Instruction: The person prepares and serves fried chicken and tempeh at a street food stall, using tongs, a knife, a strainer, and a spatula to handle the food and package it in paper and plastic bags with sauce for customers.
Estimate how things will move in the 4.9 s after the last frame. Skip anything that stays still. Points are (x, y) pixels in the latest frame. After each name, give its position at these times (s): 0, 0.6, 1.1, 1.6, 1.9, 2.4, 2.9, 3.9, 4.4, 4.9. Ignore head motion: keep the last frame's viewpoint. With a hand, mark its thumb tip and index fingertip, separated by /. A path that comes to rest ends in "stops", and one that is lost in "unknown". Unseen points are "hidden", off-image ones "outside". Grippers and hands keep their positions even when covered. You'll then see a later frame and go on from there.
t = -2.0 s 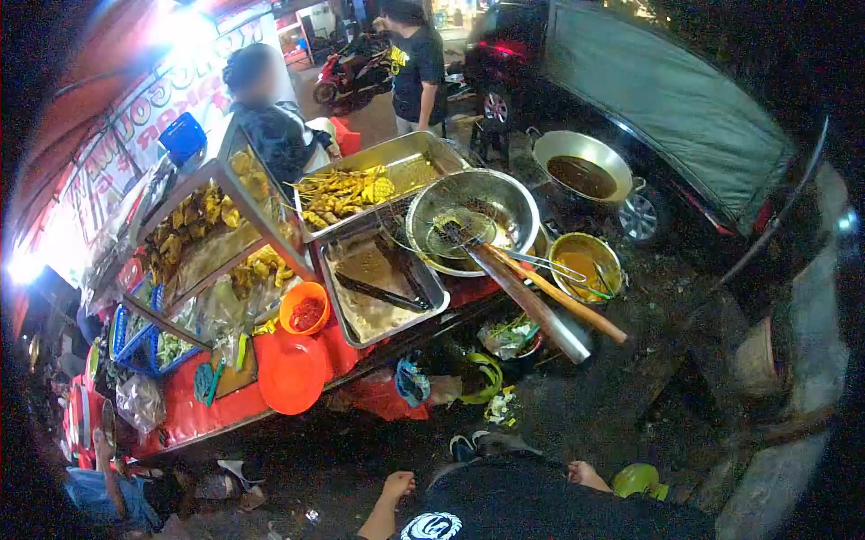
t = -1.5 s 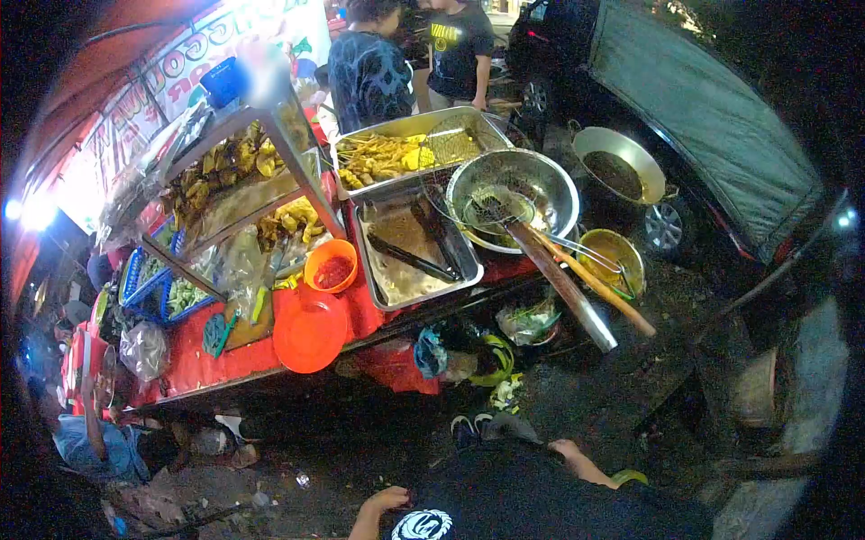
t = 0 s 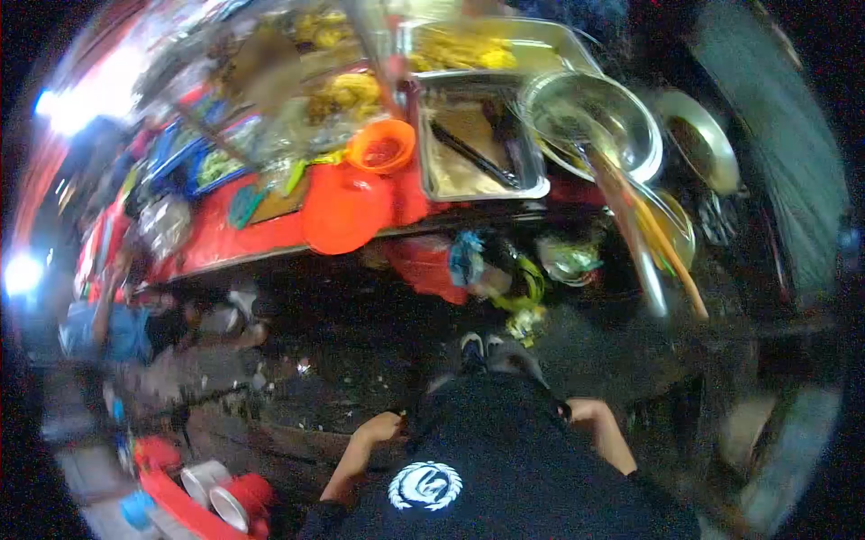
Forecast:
left hand: (401, 431)/(399, 427) (394, 448)/(397, 453) (343, 432)/(342, 435) (316, 378)/(316, 370) (317, 379)/(321, 376) (376, 328)/(376, 330) (384, 358)/(375, 362) (317, 363)/(319, 364) (322, 388)/(323, 385) (253, 348)/(255, 345)
right hand: (563, 428)/(561, 422) (517, 316)/(517, 323) (438, 347)/(443, 354) (468, 393)/(470, 395) (467, 407)/(468, 409) (450, 454)/(445, 455) (520, 443)/(516, 442) (461, 414)/(455, 416) (478, 352)/(476, 349) (439, 376)/(439, 376)

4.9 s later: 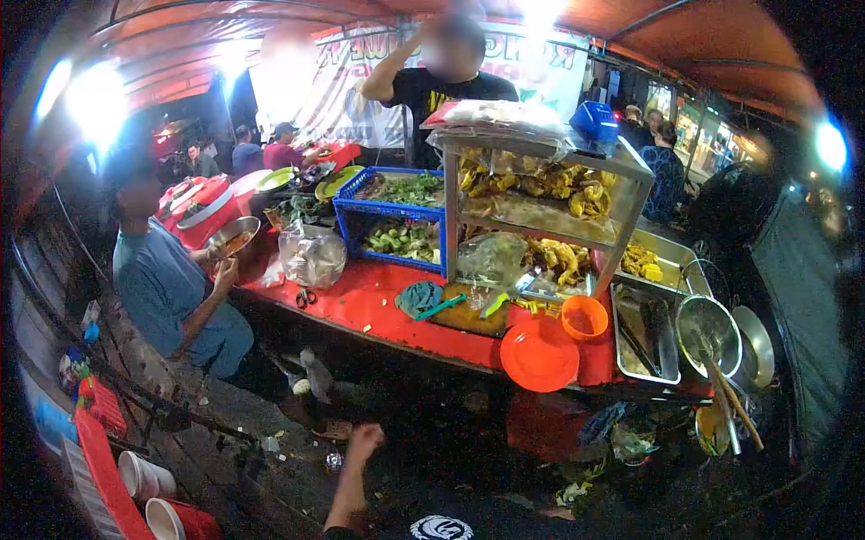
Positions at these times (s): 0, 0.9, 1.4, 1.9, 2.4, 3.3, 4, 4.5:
clear greasy plastic bag: (492, 262) (492, 262) (492, 262) (491, 263) (499, 273) (458, 259) (411, 260) (513, 269)
knife with lime-green handle: (508, 293) (508, 293) (508, 293) (508, 293) (508, 293) (508, 293) (520, 284) (549, 323)

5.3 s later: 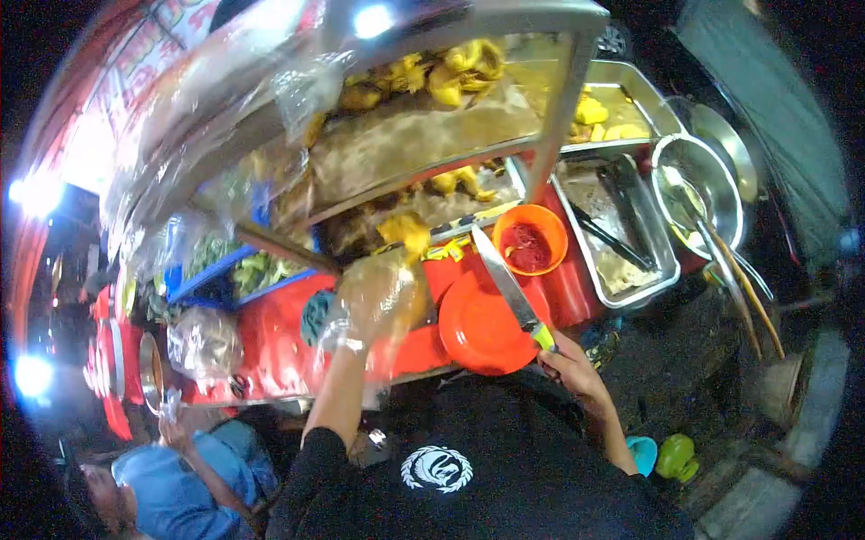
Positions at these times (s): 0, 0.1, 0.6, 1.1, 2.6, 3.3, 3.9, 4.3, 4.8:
clear greasy plastic bag: (368, 308) (364, 365) (368, 390) (368, 383) (376, 198) (307, 170) (289, 188) (338, 332) (322, 337)
knife with lime-green handle: (511, 290) (479, 301) (404, 307) (425, 319) (510, 309) (556, 302) (547, 310) (493, 302) (439, 318)
yellow chicken leg: (404, 234) (395, 278) (394, 304) (391, 310) (485, 309) stops
chunky yellow chicken piece: hidden hidden hidden hidden hidden hidden (309, 138) (343, 268) (373, 310)
left hand: (401, 283)/(395, 273) (395, 326)/(387, 316) (394, 357)/(391, 348) (392, 349)/(392, 346) (433, 156)/(397, 129) (325, 118)/(289, 105) (313, 148)/(289, 131) (342, 282)/(335, 264) (342, 307)/(353, 294)
right hand: (540, 354)/(534, 343) (516, 348)/(518, 340) (451, 344)/(461, 336) (460, 342)/(474, 334) (542, 354)/(547, 350) (583, 352)/(586, 351) (573, 360)/(575, 358) (530, 356)/(538, 355) (468, 360)/(479, 357)

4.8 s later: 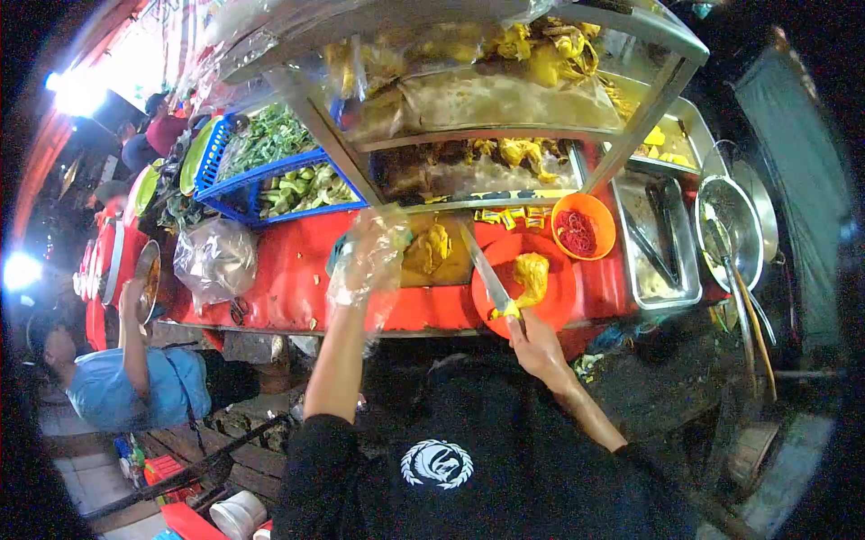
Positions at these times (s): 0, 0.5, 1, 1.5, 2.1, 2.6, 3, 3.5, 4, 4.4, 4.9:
clear greasy plastic bag: (368, 263) (405, 273) (408, 293) (417, 291) (424, 283) (426, 259) (419, 278) (399, 284) (369, 283) (451, 307) (499, 297)
knife with lime-green handle: (489, 274) (482, 275) (455, 283) (456, 272) (465, 275) (496, 271) (485, 296) (460, 254) (438, 190) (459, 220) (459, 220)
chunky yellow chicken piece: (428, 248) (448, 256) (446, 250) (443, 241) (451, 242) (452, 234) (456, 258) (440, 253) (418, 258) (512, 307) (557, 302)
black tongs: (651, 254) (651, 254) (651, 254) (651, 254) (651, 254) (651, 254) (651, 254) (651, 254) (651, 254) (640, 238) (674, 233)
left hand: (399, 237)/(411, 229) (421, 244)/(436, 238) (423, 260)/(424, 246) (432, 258)/(420, 243) (439, 264)/(417, 245) (449, 244)/(435, 225) (450, 259)/(450, 243) (416, 261)/(413, 253) (390, 256)/(390, 251) (492, 300)/(497, 279) (537, 287)/(530, 269)
right hand: (512, 320)/(519, 322) (495, 327)/(497, 331) (468, 330)/(481, 332) (465, 304)/(480, 301) (479, 306)/(493, 302) (509, 310)/(523, 310) (496, 327)/(510, 329) (475, 293)/(488, 291) (460, 223)/(469, 217) (657, 238)/(665, 230) (696, 254)/(709, 242)

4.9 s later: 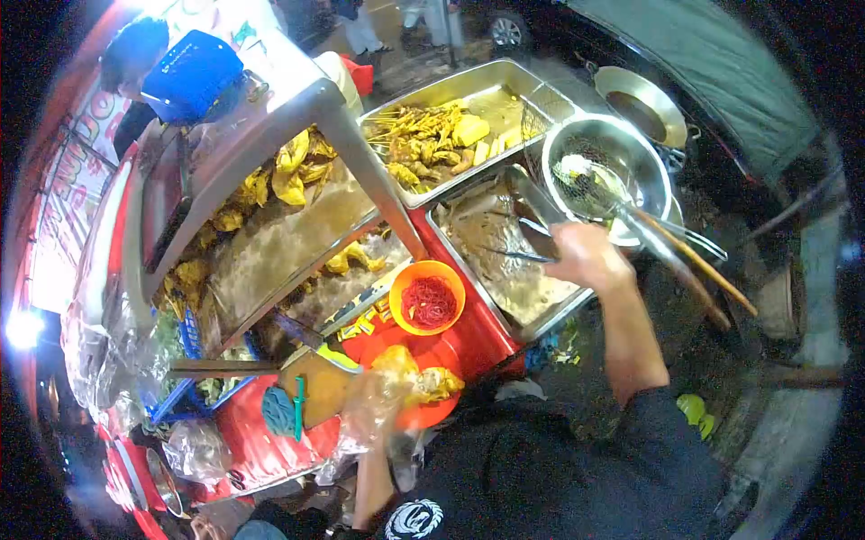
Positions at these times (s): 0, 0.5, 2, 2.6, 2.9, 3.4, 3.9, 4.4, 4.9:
red-orange plastic plate: (412, 378) (412, 378) (412, 378) (412, 378) (410, 379) (470, 410) (647, 417) (733, 349) (725, 233)
clear greasy plastic bag: (370, 418) (369, 450) (301, 334) (299, 345) (299, 345) (299, 345) hidden hidden hidden
yellow chicken leg: (396, 364) (396, 364) (396, 364) (396, 364) (395, 364) (463, 397) (658, 403) (743, 335) (727, 219)
chunky yellow chicken piece: (435, 385) (427, 388) (427, 388) (427, 388) (436, 384) (498, 418) (655, 433) (737, 365) (734, 244)
black tongs: (524, 242) (476, 106) (439, 370) (505, 258) stops
yellow tempeh slice: hidden hidden (376, 388) (375, 388) (378, 388) (442, 422) (642, 417) (735, 336) (721, 222)
left hand: (402, 390)/(389, 375) (373, 411)/(356, 404) (311, 347)/(301, 335) (346, 410)/(342, 398) (364, 407)/(358, 394) (413, 430)/(412, 423) (531, 426)/(523, 428) (532, 398)/(533, 405) (580, 344)/(579, 349)
right hand: (548, 265)/(561, 236) (483, 100)/(485, 99) (435, 394)/(439, 368) (484, 369)/(491, 370) (445, 409)/(450, 391) (505, 438)/(513, 414) (656, 453)/(664, 438) (737, 382)/(741, 373) (739, 257)/(739, 251)

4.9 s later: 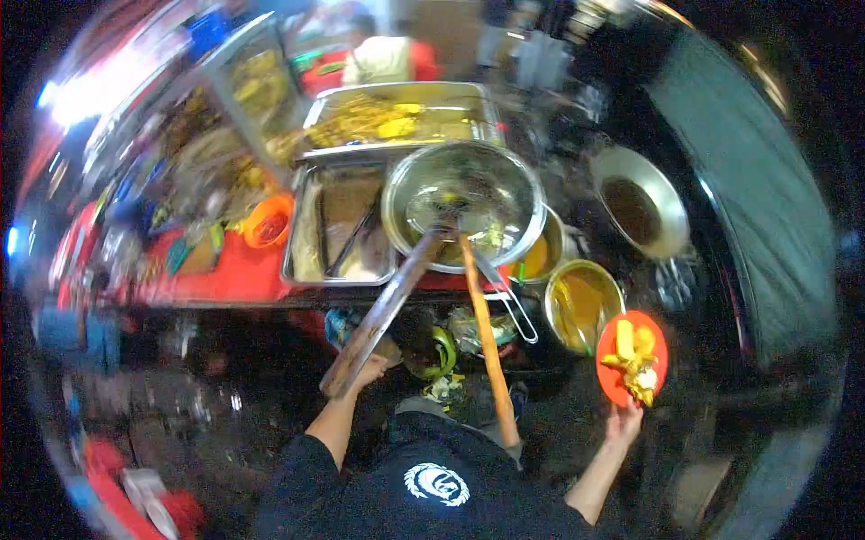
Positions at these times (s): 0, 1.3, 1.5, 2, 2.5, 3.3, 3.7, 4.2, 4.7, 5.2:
red-orange plastic plate: (631, 359) (662, 218) (665, 236) (375, 405) (229, 293) (240, 289) stops
left hand: (384, 361)/(384, 366) (414, 499)/(416, 509) (383, 484)/(381, 486) (340, 487)/(343, 488) (363, 538)/(369, 538) (366, 490)/(370, 490) (447, 490)/(444, 493) (459, 534)/(458, 538) (465, 526)/(468, 532) (448, 528)/(446, 531)
right hand: (632, 396)/(640, 390) (671, 228)/(679, 220) (670, 252)/(671, 249) (414, 414)/(410, 402) (252, 295)/(251, 295) (571, 405)/(572, 404) (631, 296)/(630, 294) (615, 286)/(614, 285) (616, 285)/(613, 284) (620, 283)/(617, 278)

